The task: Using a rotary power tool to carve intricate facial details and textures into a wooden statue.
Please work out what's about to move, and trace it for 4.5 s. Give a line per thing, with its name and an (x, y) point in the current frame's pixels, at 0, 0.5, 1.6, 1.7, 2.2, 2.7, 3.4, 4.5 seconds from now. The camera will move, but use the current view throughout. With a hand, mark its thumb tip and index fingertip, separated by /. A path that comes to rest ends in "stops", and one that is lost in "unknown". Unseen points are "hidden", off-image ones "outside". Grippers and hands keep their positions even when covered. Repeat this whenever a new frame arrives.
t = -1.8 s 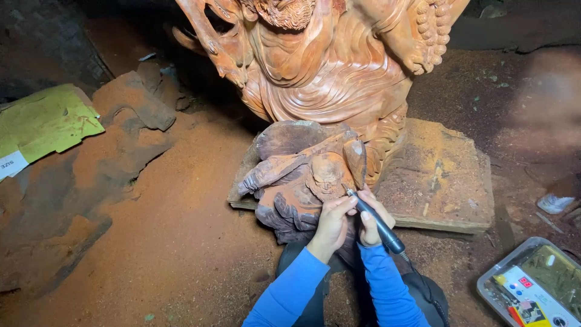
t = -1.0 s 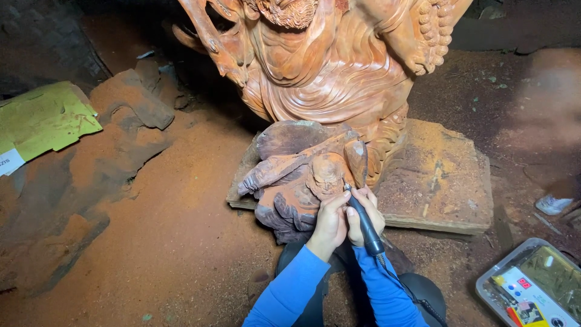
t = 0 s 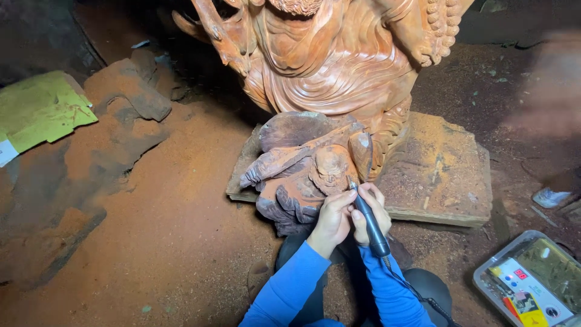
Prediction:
black corded rotary carving tool: (369, 223) (365, 251) (339, 225) (340, 224) (339, 223) (333, 226) (316, 226) (324, 209)
left hand: (360, 188)/(363, 191) (360, 217)/(372, 217) (328, 193)/(331, 197) (328, 193)/(331, 198) (327, 192)/(329, 198) (322, 196)/(329, 195) (309, 200)/(320, 204) (318, 183)/(334, 186)
right hand: (354, 209)/(359, 188) (351, 260)/(361, 233) (327, 217)/(332, 198) (326, 216)/(332, 198) (323, 215)/(330, 195) (321, 221)/(326, 200) (302, 237)/(310, 216) (311, 212)/(312, 198)

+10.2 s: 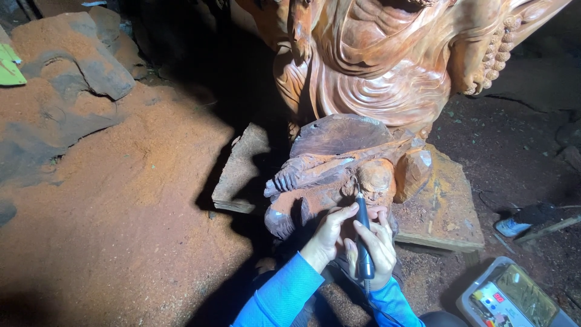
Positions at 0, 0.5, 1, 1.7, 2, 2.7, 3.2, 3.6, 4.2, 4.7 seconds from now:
black corded rotary carving tool: (363, 237) (365, 239) (366, 239) (399, 251) (402, 243) (402, 242) (403, 243) (403, 243) (427, 253) (433, 250)
left hand: (357, 204)/(375, 215) (357, 206)/(375, 216) (360, 208)/(377, 216) (395, 222)/(404, 225) (393, 214)/(403, 215) (394, 215)/(402, 214) (394, 216)/(402, 216) (394, 216)/(403, 216) (405, 226)/(415, 227) (405, 232)/(412, 222)
right hand: (350, 238)/(357, 223) (351, 240)/(357, 224) (352, 241)/(359, 226) (389, 256)/(401, 239) (395, 248)/(403, 228) (397, 246)/(403, 228) (397, 248)/(402, 229) (396, 248)/(402, 230) (426, 250)/(422, 238) (434, 246)/(422, 231)

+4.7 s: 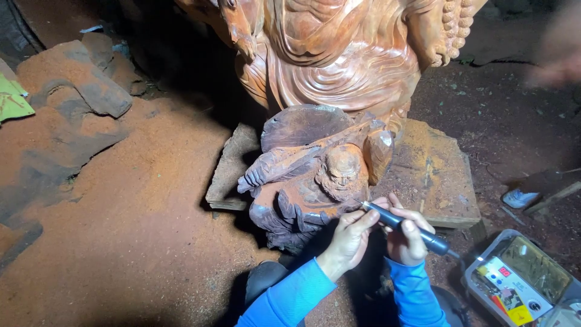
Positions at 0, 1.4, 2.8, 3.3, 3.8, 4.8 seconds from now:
black corded rotary carving tool: (405, 228) (365, 227) (382, 238) (366, 231) stops
left hand: (377, 213)/(386, 202) (346, 202)/(358, 198) (363, 214)/(372, 209) (347, 204)/(360, 196) (349, 205)/(361, 202) (355, 203)/(368, 205)
right hand: (405, 224)/(394, 211) (355, 228)/(358, 208) (378, 247)/(377, 219) (354, 235)/(356, 210) (356, 236)/(359, 211) (352, 238)/(362, 214)

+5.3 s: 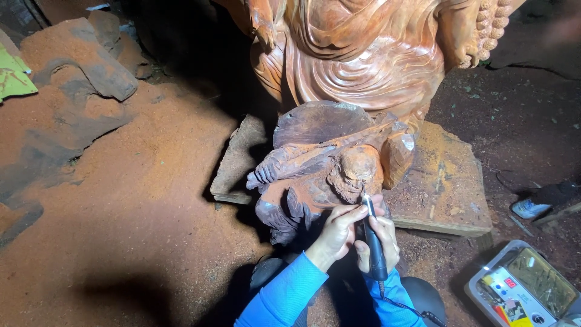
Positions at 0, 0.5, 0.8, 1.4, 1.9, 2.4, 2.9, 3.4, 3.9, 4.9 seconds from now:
black corded rotary carving tool: (375, 238) (374, 239) (373, 240) (377, 252) (369, 249) (403, 262) (415, 249) (405, 236) (393, 234) (388, 234)
left hand: (366, 209)/(379, 212) (367, 209)/(380, 214) (368, 210)/(381, 213) (364, 222)/(376, 220) (358, 219)/(371, 220) (384, 231)/(386, 232) (386, 221)/(392, 227) (383, 214)/(387, 220) (366, 209)/(371, 216) (365, 207)/(370, 211)
right hand: (361, 244)/(371, 219) (361, 244)/(373, 220) (361, 243)/(372, 219) (363, 261)/(370, 233) (354, 256)/(363, 231) (400, 255)/(393, 231) (396, 236)/(390, 217) (394, 223)/(383, 206) (381, 224)/(374, 205) (378, 222)/(374, 206)

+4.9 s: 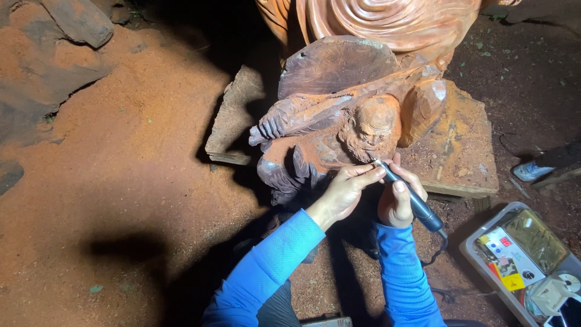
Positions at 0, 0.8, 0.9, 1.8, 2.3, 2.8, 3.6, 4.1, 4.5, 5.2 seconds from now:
black corded rotary carving tool: (409, 196) (409, 198) (409, 198) (413, 199) (415, 199) (414, 197) (417, 195) (419, 193) (419, 192) (438, 185)
left hand: (386, 167)/(391, 171) (385, 168)/(389, 174) (385, 167)/(387, 174) (389, 170)/(391, 177) (391, 169)/(392, 180) (390, 168)/(392, 178) (393, 170)/(394, 181) (396, 170)/(398, 181) (399, 171)/(401, 182) (403, 165)/(408, 171)
right hand: (398, 183)/(393, 166) (396, 183)/(391, 167) (395, 183)/(392, 168) (400, 185)/(394, 168) (401, 184)/(394, 168) (402, 184)/(395, 167) (404, 183)/(398, 167) (407, 180)/(399, 165) (407, 180)/(400, 164) (422, 176)/(407, 161)

